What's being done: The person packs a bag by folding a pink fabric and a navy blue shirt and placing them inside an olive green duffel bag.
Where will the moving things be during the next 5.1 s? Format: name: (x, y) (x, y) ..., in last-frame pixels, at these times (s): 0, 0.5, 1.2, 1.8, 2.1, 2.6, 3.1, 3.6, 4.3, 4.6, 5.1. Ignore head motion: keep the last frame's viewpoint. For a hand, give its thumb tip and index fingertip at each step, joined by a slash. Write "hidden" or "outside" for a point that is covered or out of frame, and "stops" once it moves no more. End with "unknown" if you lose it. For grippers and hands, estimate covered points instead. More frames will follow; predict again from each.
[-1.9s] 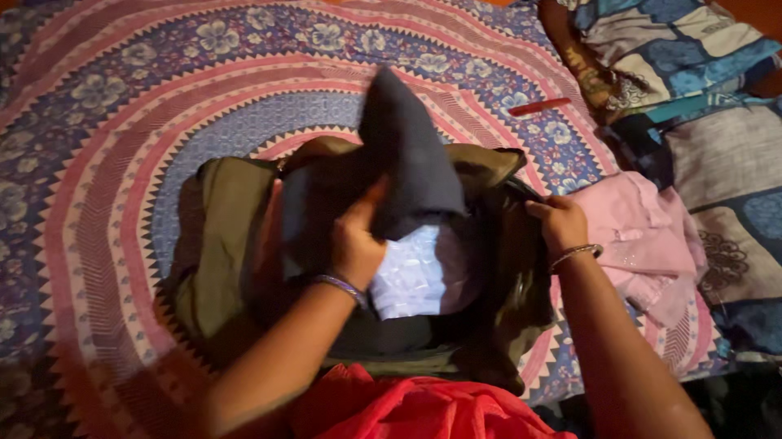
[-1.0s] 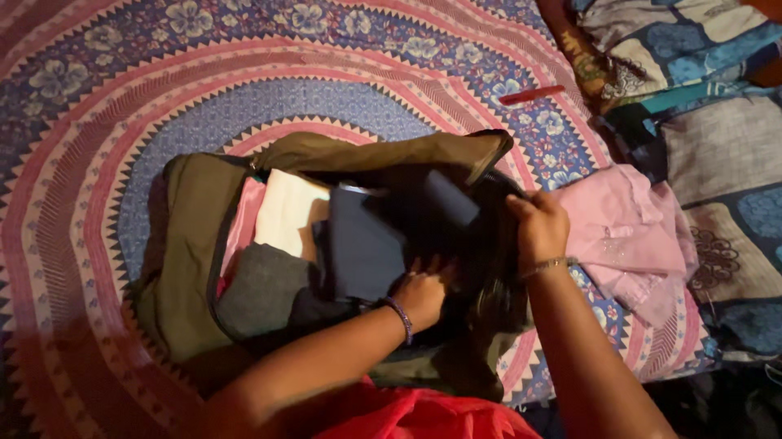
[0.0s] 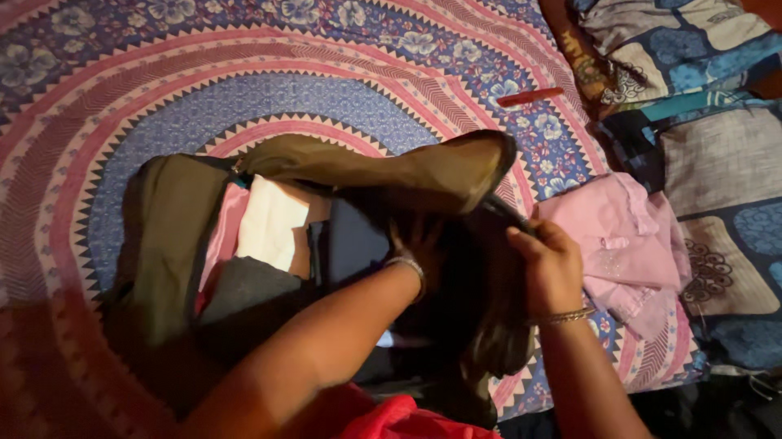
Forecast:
navy blue shirt: (379, 244) (368, 248) (354, 261) (336, 270) (359, 284) stops
olive green duffel bag: (324, 268) (317, 275) (319, 280) (310, 282) (291, 284) (318, 285) (355, 290) stops
pink fabric: (617, 246) (617, 246) (617, 246) (617, 246) (617, 246) (617, 246) (626, 256) (655, 304) hidden hidden hidden
left hand: (435, 276)/(451, 246) (412, 289)/(388, 238) (347, 290)/(321, 264) (343, 310)/(310, 271) (400, 343)/(393, 304) (495, 364)/(498, 352) (489, 376)/(492, 363) (483, 407)/(488, 386) outside outside outside
right hand: (514, 232)/(514, 230) (473, 239)/(479, 234) (424, 264)/(436, 244) (374, 336)/(407, 278) (486, 334)/(481, 327) (565, 333)/(572, 335) (570, 301)/(585, 316) (602, 364)/(605, 374) outside outside outside

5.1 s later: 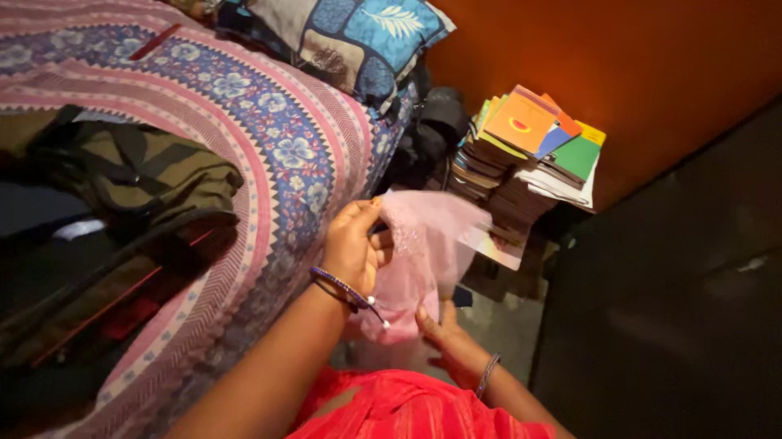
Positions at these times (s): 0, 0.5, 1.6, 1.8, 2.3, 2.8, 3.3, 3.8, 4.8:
pink fabric: (418, 259) (381, 258) (321, 259) (325, 267) (333, 283) (351, 285) (349, 275) (352, 266) (431, 279)
left hand: (375, 204)/(379, 207) (312, 208)/(319, 211) (381, 261)/(368, 225) (369, 253)/(373, 225) (363, 250)/(370, 241) (379, 261)/(387, 252) (356, 243)/(359, 228) (393, 261)/(365, 219) (315, 259)/(313, 238)
right hand: (426, 309)/(437, 303) (455, 266)/(444, 258) (387, 272)/(382, 231) (396, 258)/(395, 232) (456, 240)/(451, 236) (450, 239)/(442, 228) (455, 217)/(450, 205) (462, 209)/(461, 197) (682, 204)/(672, 206)

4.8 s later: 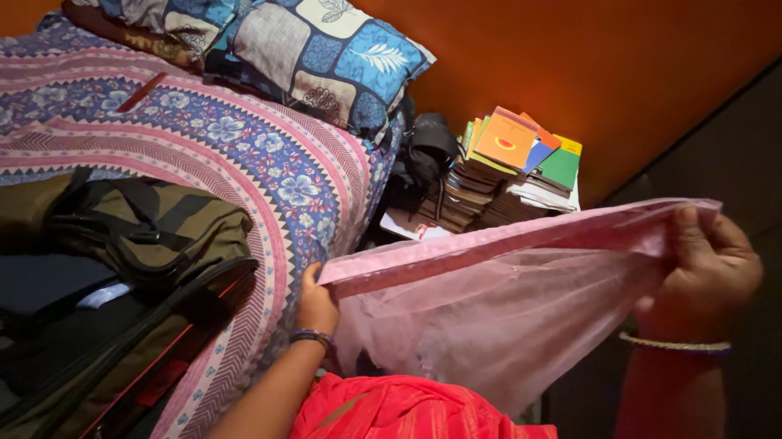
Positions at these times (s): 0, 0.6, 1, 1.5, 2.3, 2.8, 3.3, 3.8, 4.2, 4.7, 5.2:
pink fabric: (489, 299) (474, 297) (464, 300) (452, 335) (480, 314) (497, 321) (474, 306) (442, 310) (451, 307) (469, 303) (476, 304)
left hand: (327, 286)/(323, 265) (289, 235)/(296, 234) (361, 234)/(358, 227) (452, 277)/(444, 262) (398, 310)/(403, 299) (368, 299)/(372, 289) (364, 227)/(357, 224) (453, 271)/(449, 261) (420, 290)/(426, 269) (364, 268)/(370, 243) (364, 299)/(371, 284)
right hand: (685, 207)/(676, 209) (719, 250)/(716, 249) (602, 244)/(614, 236) (447, 299)/(440, 260) (559, 246)/(549, 232) (630, 254)/(623, 239) (628, 270)/(629, 254) (461, 298)/(467, 274) (496, 280)/(486, 258) (566, 254)/(564, 237) (574, 253)/(572, 234)

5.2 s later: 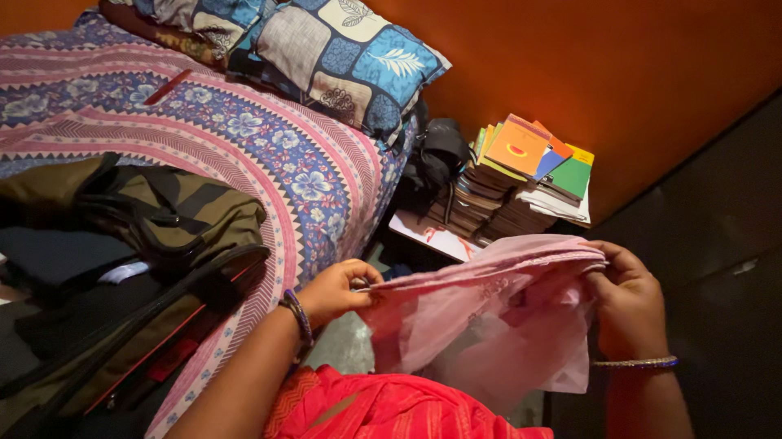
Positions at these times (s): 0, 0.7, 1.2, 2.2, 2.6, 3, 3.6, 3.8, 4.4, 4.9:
pink fabric: (486, 311) (482, 312) (461, 311) (437, 326) (431, 314) (424, 318) (453, 320) (480, 319) (487, 283) (485, 260)
left hand: (377, 300)/(384, 287) (368, 315)/(384, 281) (363, 296)/(365, 290) (430, 289)/(445, 291) (410, 274)/(438, 300) (414, 277)/(442, 299) (400, 313)/(384, 288) (395, 331)/(371, 300) (330, 189)/(314, 192) (325, 145)/(324, 127)
right hand: (586, 265)/(585, 246) (578, 271)/(572, 244) (529, 249)/(543, 220) (456, 315)/(443, 298) (417, 342)/(432, 298) (444, 328)/(431, 302) (525, 300)/(516, 281) (593, 293)/(586, 272) (698, 264)/(694, 256) (739, 227)/(747, 211)

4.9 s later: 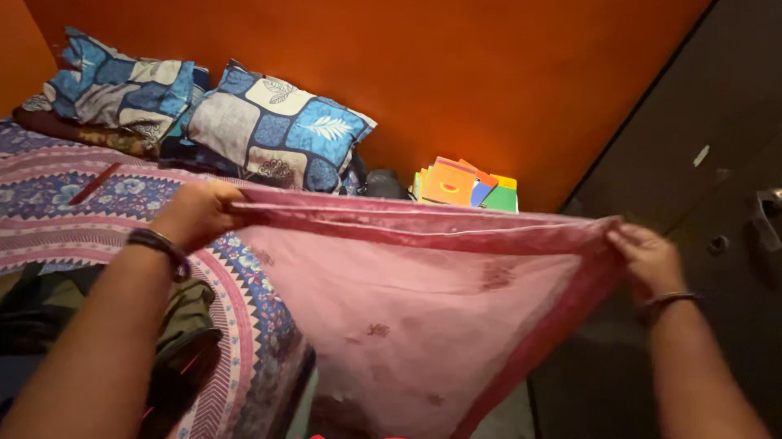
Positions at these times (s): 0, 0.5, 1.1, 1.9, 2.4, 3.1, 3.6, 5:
pink fabric: (422, 299) (413, 300) (409, 318) (411, 278) (429, 306) (428, 281) (427, 236) (386, 215)
left hand: (256, 217)/(253, 202) (243, 237)/(238, 205) (160, 232)/(177, 230) (439, 261)/(447, 257) (422, 284)/(400, 230) (366, 212)/(357, 200) (378, 139)/(375, 120) (289, 120)/(267, 91)
right hand: (615, 234)/(617, 221) (619, 245)/(612, 239) (645, 258)/(630, 255) (447, 250)/(446, 239) (472, 278)/(458, 248) (517, 217)/(513, 205) (538, 176)/(537, 160) (412, 221)/(445, 161)

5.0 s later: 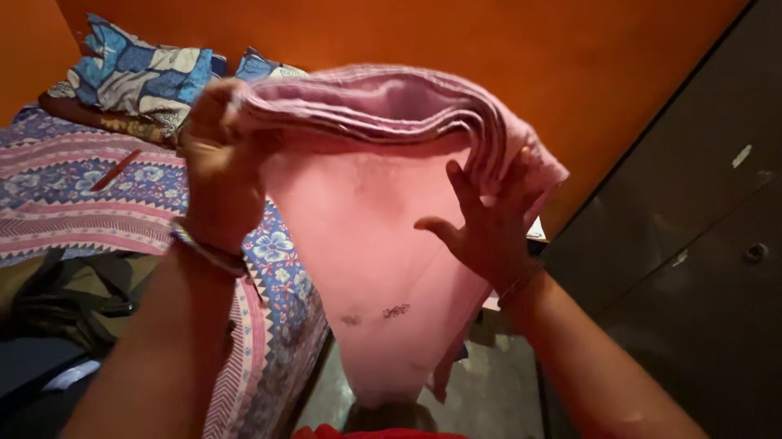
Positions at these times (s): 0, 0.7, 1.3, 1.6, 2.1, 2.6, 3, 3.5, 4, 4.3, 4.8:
pink fabric: (389, 226) (447, 194) (437, 368) (416, 338) (414, 353) (412, 359) (410, 366) (411, 368) (412, 375) (423, 390) (431, 372)
left hand: (279, 126)/(255, 96) (335, 161)/(340, 159) (380, 252)/(389, 251) (393, 281)/(405, 280) (383, 291)/(401, 291) (372, 294)/(395, 295) (367, 295)/(394, 298) (363, 299)/(394, 303) (353, 297)/(391, 310) (321, 315)/(368, 348) (361, 330)/(364, 344)
right hand: (419, 228)/(455, 165) (458, 57)/outside (545, 316)/(525, 328) (568, 339)/(507, 345) (541, 336)/(472, 329) (538, 324)/(483, 331) (532, 360)/(484, 354) (517, 371)/(482, 352) (515, 360)/(488, 347) (522, 353)/(502, 345) (555, 338)/(519, 337)

